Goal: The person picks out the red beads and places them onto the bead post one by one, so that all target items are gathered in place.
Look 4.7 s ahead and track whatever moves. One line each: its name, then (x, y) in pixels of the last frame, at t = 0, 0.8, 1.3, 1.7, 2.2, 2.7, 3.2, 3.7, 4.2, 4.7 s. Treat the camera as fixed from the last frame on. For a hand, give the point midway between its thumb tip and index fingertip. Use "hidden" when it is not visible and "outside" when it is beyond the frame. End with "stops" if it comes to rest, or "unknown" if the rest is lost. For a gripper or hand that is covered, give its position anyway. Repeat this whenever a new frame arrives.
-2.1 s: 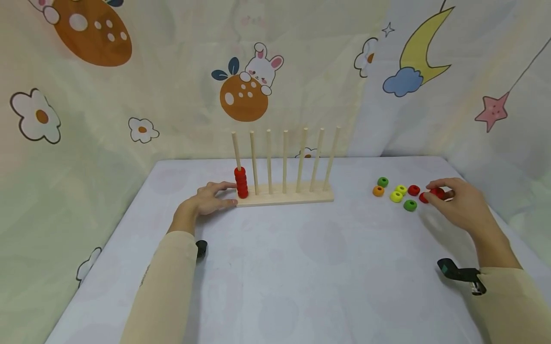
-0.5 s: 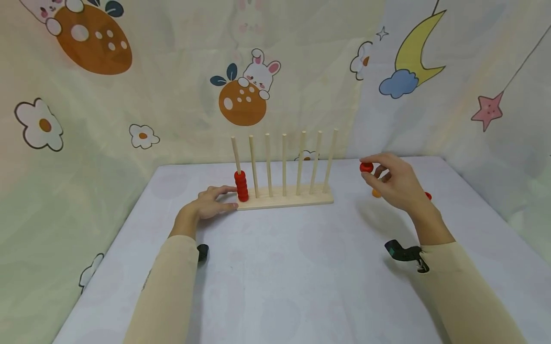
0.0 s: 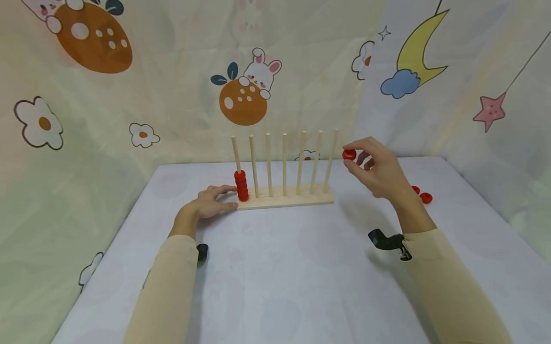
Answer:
red bead: (349, 154) (324, 155) (306, 157) (291, 149) (271, 144) (259, 142) (243, 135) (235, 133) (238, 169) (238, 169)
right hand: (349, 156) (323, 158) (303, 159) (287, 152) (266, 146) (254, 145) (239, 136) (231, 134) (231, 136) (246, 143)

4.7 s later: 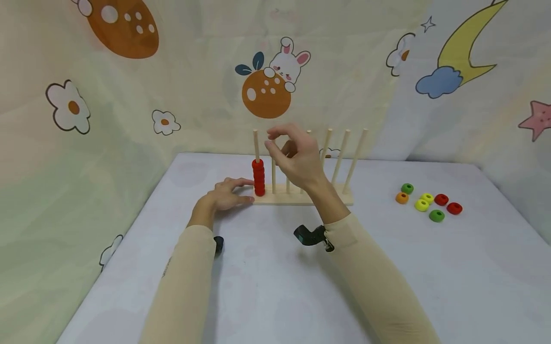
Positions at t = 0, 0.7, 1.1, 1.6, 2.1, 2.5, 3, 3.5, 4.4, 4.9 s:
right hand: (269, 138) (307, 158) (325, 166) (355, 173) (374, 176) (397, 176) (431, 181) (445, 185) (460, 198) (459, 207)

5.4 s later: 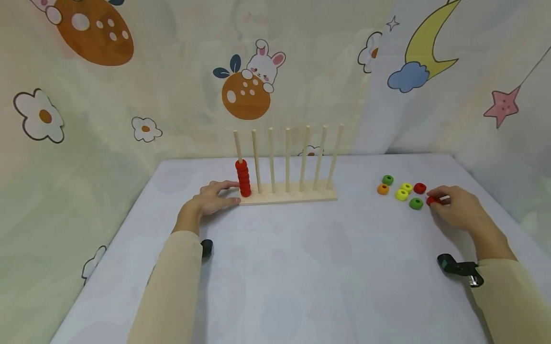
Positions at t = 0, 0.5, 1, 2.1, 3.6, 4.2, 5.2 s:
red bead: (432, 201) (433, 189) (419, 176) (384, 159) (336, 162) (308, 157) (281, 149)
right hand: (436, 202) (430, 188) (416, 175) (382, 161) (333, 164) (303, 159) (276, 150)

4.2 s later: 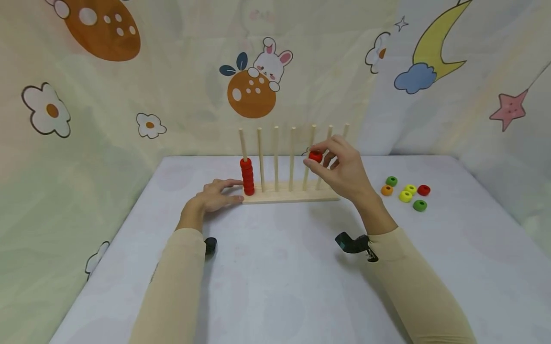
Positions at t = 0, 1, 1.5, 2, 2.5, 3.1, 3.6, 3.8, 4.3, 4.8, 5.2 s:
red bead: (315, 157) (290, 149) (274, 140) (253, 134) (244, 130) (245, 156) stops
right hand: (310, 159) (283, 149) (268, 141) (249, 135) (241, 130) (238, 125) (245, 135) (248, 140) (258, 149) (275, 148) (306, 151)

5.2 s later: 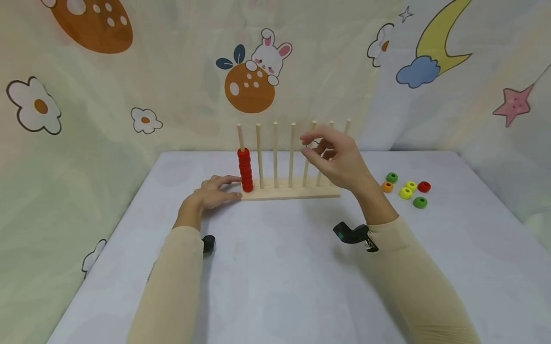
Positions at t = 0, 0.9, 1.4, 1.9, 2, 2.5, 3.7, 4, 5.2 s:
red bead: (424, 186) (424, 186) (424, 186) (424, 186) (424, 186) hidden (437, 194) (441, 189) (391, 161)
right hand: (306, 148) (365, 160) (395, 162) (416, 168) (418, 169) (424, 178) (436, 194) (437, 189) (388, 160)

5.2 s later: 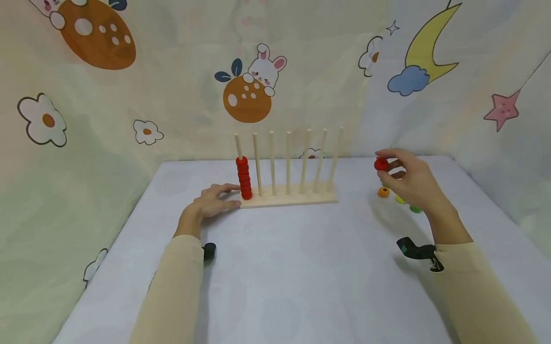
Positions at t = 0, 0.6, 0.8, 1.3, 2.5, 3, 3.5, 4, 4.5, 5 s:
red bead: (381, 164) (367, 160) (358, 162) (349, 160) (319, 157) (309, 160) (301, 150) (278, 148) (259, 140) (245, 134)
right hand: (381, 164) (367, 162) (358, 163) (347, 159) (319, 159) (307, 161) (300, 153) (278, 150) (260, 144) (246, 137)

